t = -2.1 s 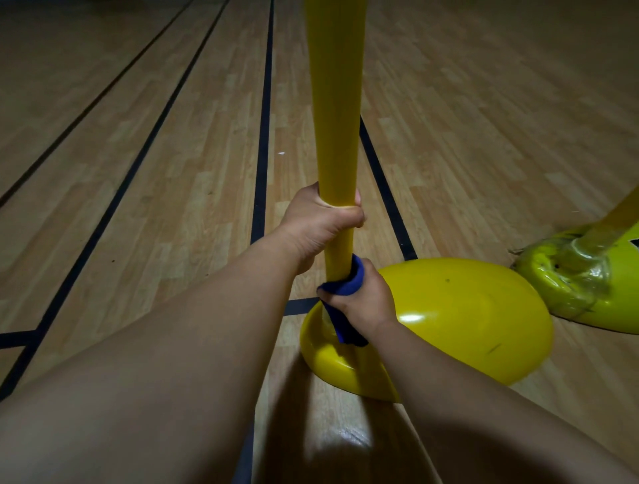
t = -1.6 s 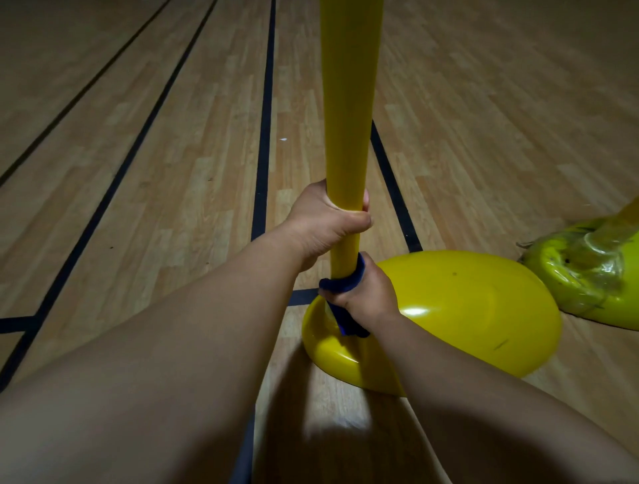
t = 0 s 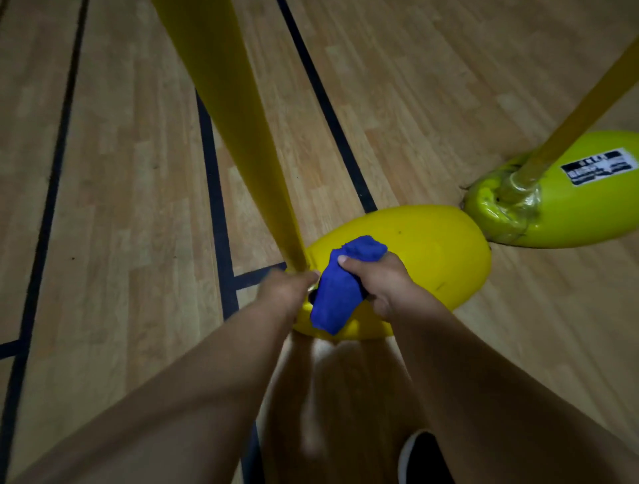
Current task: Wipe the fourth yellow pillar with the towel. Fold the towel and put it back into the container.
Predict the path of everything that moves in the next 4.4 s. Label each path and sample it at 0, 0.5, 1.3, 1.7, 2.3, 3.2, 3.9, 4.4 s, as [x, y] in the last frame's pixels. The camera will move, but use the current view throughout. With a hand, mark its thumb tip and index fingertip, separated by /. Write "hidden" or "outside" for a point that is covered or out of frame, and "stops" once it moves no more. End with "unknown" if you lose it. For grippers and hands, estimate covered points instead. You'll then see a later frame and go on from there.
blue towel: [342, 282] outside hidden hidden hidden hidden hidden hidden
left hand: [319, 273]/[306, 280] [611, 253]/outside unknown
right hand: [340, 258]/[347, 257] outside unknown

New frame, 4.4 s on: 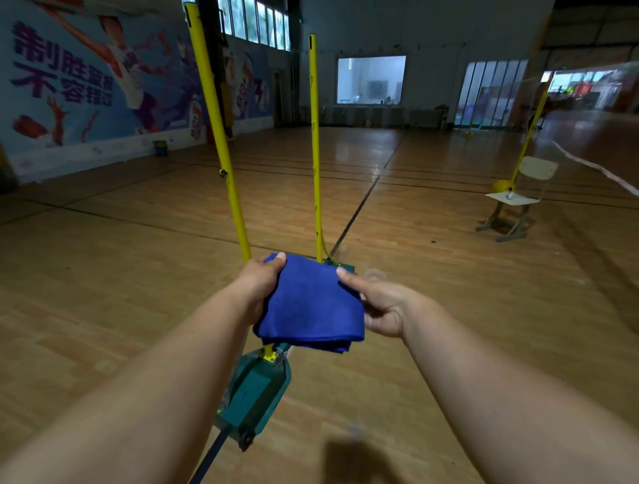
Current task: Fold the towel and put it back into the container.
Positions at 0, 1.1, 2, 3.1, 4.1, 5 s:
blue towel: [313, 303] [322, 237] [370, 194] [371, 189] [381, 204] [377, 239]
left hand: [286, 255]/[291, 266] [308, 236]/[310, 225] [359, 185]/[357, 188] [364, 184]/[363, 181] [373, 202]/[373, 199] [371, 236]/[370, 235]
right hand: [331, 278]/[330, 291] [330, 241]/[340, 229] [378, 189]/[382, 193] [380, 190]/[383, 189] [389, 205]/[388, 204] [383, 240]/[382, 240]

